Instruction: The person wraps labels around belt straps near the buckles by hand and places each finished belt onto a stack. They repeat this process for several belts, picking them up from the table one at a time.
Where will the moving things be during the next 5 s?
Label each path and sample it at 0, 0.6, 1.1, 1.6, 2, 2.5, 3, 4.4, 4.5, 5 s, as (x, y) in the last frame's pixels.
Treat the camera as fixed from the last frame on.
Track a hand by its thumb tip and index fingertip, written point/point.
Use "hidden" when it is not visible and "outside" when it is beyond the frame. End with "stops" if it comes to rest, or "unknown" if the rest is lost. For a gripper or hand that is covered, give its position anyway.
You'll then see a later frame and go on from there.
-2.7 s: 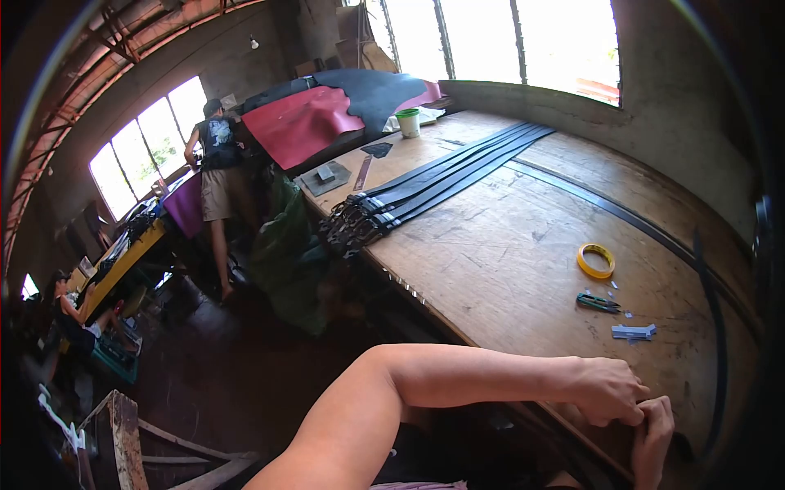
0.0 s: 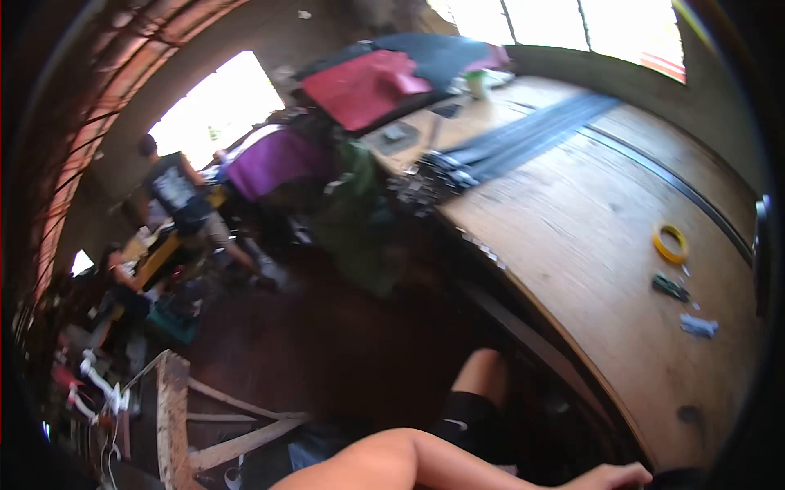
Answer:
left hand: outside/(639, 483) outside/(624, 480) outside/(627, 480) outside/(619, 479) outside outside/(623, 484) outside/(628, 474) outside outside outside
right hand: outside/(644, 489) outside outside outside outside outside/(630, 489) (629, 488)/(630, 486) outside outside outside

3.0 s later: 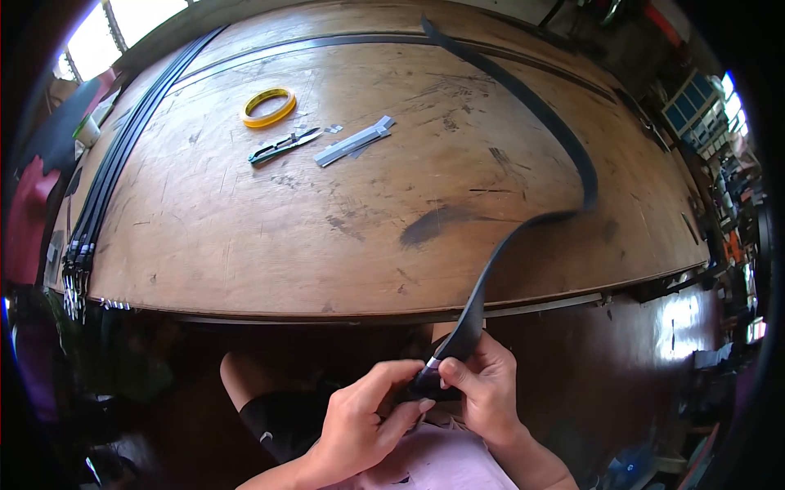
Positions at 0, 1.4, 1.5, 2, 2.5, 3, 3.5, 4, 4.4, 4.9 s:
black leather belt with buckle: (530, 222) (508, 218) (510, 220) (504, 226) (509, 198) (509, 197) (502, 188) (481, 189) (473, 181) (474, 178)
left hand: (420, 405)/(417, 353) (448, 424)/(457, 392) (444, 425)/(451, 394) (426, 433)/(423, 393) (436, 398)/(437, 358) (437, 400)/(436, 365) (437, 401)/(421, 345) (431, 403)/(417, 372) (441, 400)/(440, 368) (438, 397)/(430, 364)
right hand: (441, 363)/(444, 354) (451, 421)/(437, 406) (450, 422)/(437, 405) (435, 420)/(437, 404) (434, 398)/(450, 373) (438, 404)/(447, 372) (441, 398)/(438, 372) (442, 396)/(434, 376) (435, 402)/(443, 380) (424, 406)/(435, 379)

